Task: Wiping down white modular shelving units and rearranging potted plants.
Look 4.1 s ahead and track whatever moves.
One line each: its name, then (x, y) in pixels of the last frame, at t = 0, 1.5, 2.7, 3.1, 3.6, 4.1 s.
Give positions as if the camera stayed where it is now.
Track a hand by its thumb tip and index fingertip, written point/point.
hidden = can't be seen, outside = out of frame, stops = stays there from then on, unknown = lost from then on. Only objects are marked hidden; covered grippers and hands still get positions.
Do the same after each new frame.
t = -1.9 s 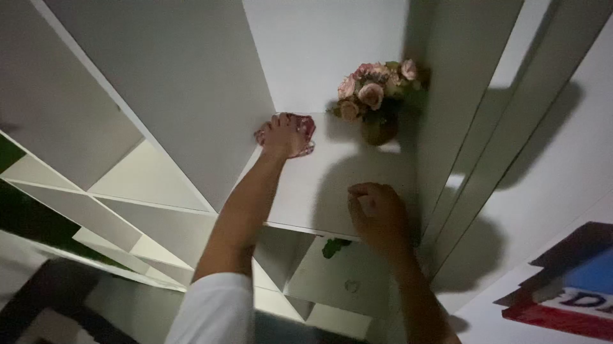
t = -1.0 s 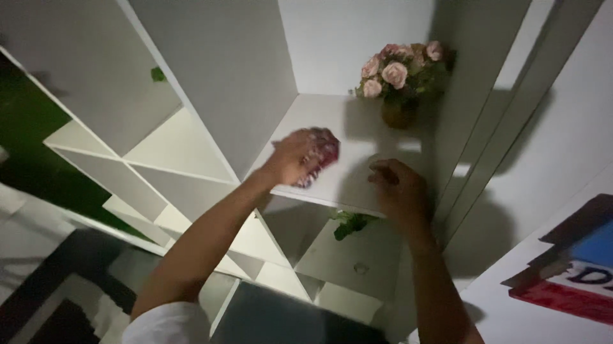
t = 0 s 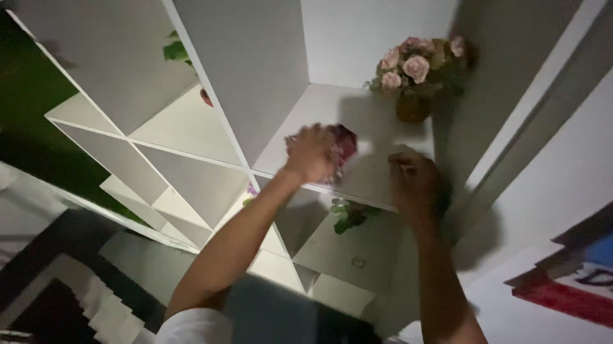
red and white checkered cloth: (330, 150) (361, 170) (401, 137) (406, 132) (430, 122) (388, 109)
pink roses in yellow pot: (416, 76) (416, 76) (418, 69) (397, 69) (353, 77) (349, 77)
left hand: (336, 164)/(334, 136) (368, 185)/(374, 155) (419, 114)/(418, 97) (402, 110)/(400, 95) (362, 117)/(356, 99) (357, 107)/(358, 107)
right hand: (394, 164)/(391, 161) (397, 166)/(392, 155) (376, 157)/(392, 132) (382, 153)/(399, 130) (393, 129)/(424, 109) (374, 121)/(372, 114)

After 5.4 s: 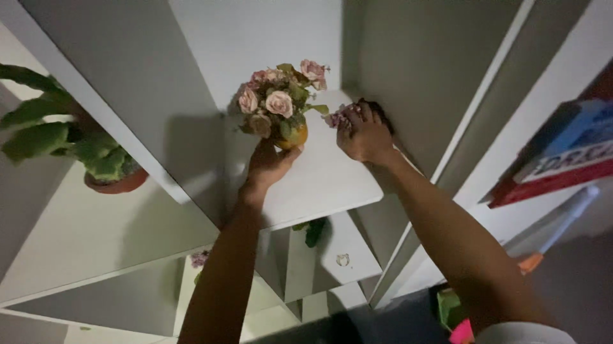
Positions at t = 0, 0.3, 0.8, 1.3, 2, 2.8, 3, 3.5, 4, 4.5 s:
red and white checkered cloth: (356, 116) (372, 145) (362, 155) (352, 139) (340, 165) (327, 195) (338, 158) (331, 194) (360, 160) (298, 177)
left hand: (300, 149)/(286, 142) (299, 148)/(289, 141) (304, 149)/(279, 129) (298, 148)/(281, 137) (299, 147)/(282, 132) (299, 148)/(281, 132) (297, 143)/(280, 127) (301, 148)/(276, 133) (308, 201)/(293, 179) (275, 209)/(254, 184)
right hand: (341, 126)/(344, 114) (355, 162)/(359, 141) (349, 171)/(346, 161) (339, 153)/(340, 131) (306, 100)/(308, 83) (358, 211)/(317, 206) (348, 172)/(330, 154) (357, 217)/(319, 196) (368, 175)/(360, 152) (303, 197)/(303, 185)

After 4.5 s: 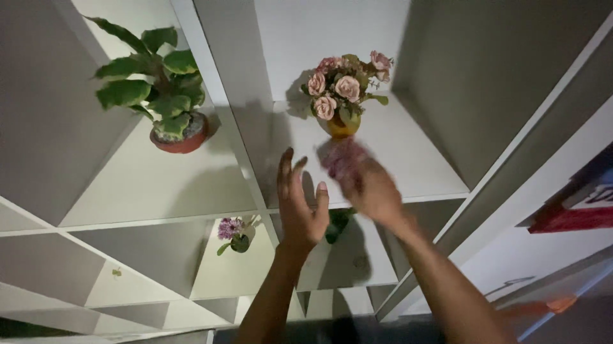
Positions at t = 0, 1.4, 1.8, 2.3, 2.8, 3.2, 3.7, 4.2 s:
red and white checkered cloth: (343, 161) (417, 126) (441, 161) (394, 99) (407, 131) (400, 105) (427, 164) (358, 206)
left hand: (322, 182)/(306, 157) (427, 136)/(418, 119) (440, 167)/(444, 152) (397, 107)/(386, 93) (406, 120)/(412, 123) (406, 118)/(396, 108) (433, 176)/(432, 164) (382, 209)/(369, 181)
right hand: (345, 179)/(346, 170) (413, 201)/(416, 183) (423, 211)/(425, 181) (410, 202)/(415, 182) (415, 202)/(423, 184) (414, 199)/(421, 181) (422, 209)/(425, 189) (424, 217)/(426, 191)

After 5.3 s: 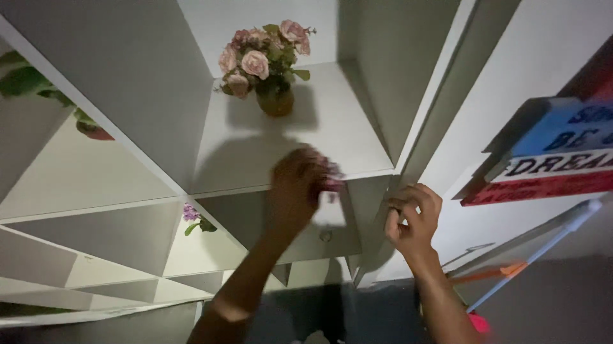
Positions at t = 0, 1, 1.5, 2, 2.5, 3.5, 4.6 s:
red and white checkered cloth: (321, 174) (300, 183) (245, 198) (232, 193) (220, 180) (201, 165) (182, 193)
left hand: (323, 171)/(322, 162) (301, 188)/(302, 176) (241, 203)/(242, 186) (217, 213)/(213, 184) (164, 172)/(166, 165) (143, 176)/(175, 167) (195, 210)/(182, 174)
right hand: (395, 202)/(391, 207) (310, 193)/(306, 186) (251, 204)/(254, 203) (238, 214)/(226, 189) (217, 184)/(213, 156) (196, 172)/(191, 163) (182, 216)/(174, 187)

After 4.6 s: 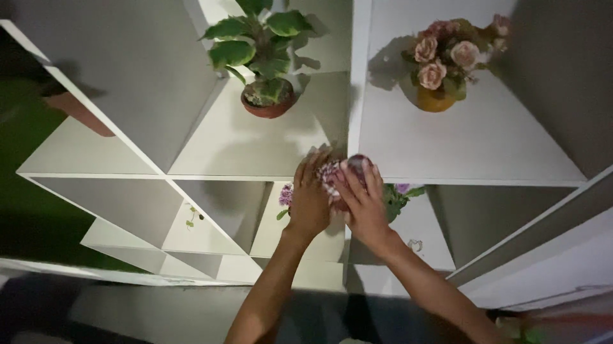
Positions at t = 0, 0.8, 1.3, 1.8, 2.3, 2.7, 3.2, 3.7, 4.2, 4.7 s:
red and white checkered cloth: (343, 182) (374, 181) (521, 175) (444, 182) (542, 208) (417, 210) (419, 203) (414, 180) (317, 183) (302, 140)
left hand: (334, 200)/(331, 163) (351, 194)/(337, 160) (375, 183)/(355, 161) (405, 195)/(403, 171) (404, 190)/(401, 175) (404, 199)/(401, 181) (393, 190)/(393, 167) (394, 205)/(382, 185) (297, 197)/(304, 187) (261, 162)/(264, 144)
right hand: (340, 204)/(335, 174) (366, 204)/(365, 177) (491, 204)/(512, 175) (434, 212)/(441, 184) (532, 214)/(548, 199) (427, 230)/(416, 198) (428, 201)/(426, 197) (424, 193)/(426, 185) (322, 193)/(325, 195) (292, 161)/(302, 150)

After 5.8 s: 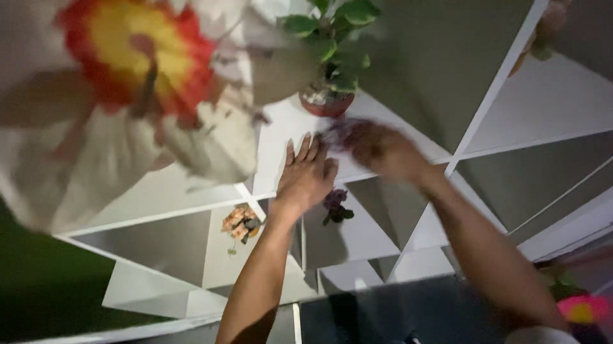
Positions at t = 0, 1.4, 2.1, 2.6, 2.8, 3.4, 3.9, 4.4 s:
red and white checkered cloth: (350, 137) (356, 125) (366, 114) (364, 129) (385, 102) (354, 114) (356, 90) (355, 85)
left hand: (338, 163)/(327, 148) (345, 165)/(328, 140) (353, 162)/(335, 143) (349, 174)/(338, 147) (357, 164)/(336, 140) (370, 153)/(376, 115) (371, 106)/(355, 88) (388, 99)/(375, 74)
right hand: (359, 156)/(368, 157) (372, 145)/(371, 135) (378, 147)/(370, 138) (380, 140)/(377, 134) (393, 127)/(385, 127) (381, 159)/(382, 151) (388, 183)/(380, 172) (388, 182)/(383, 169)

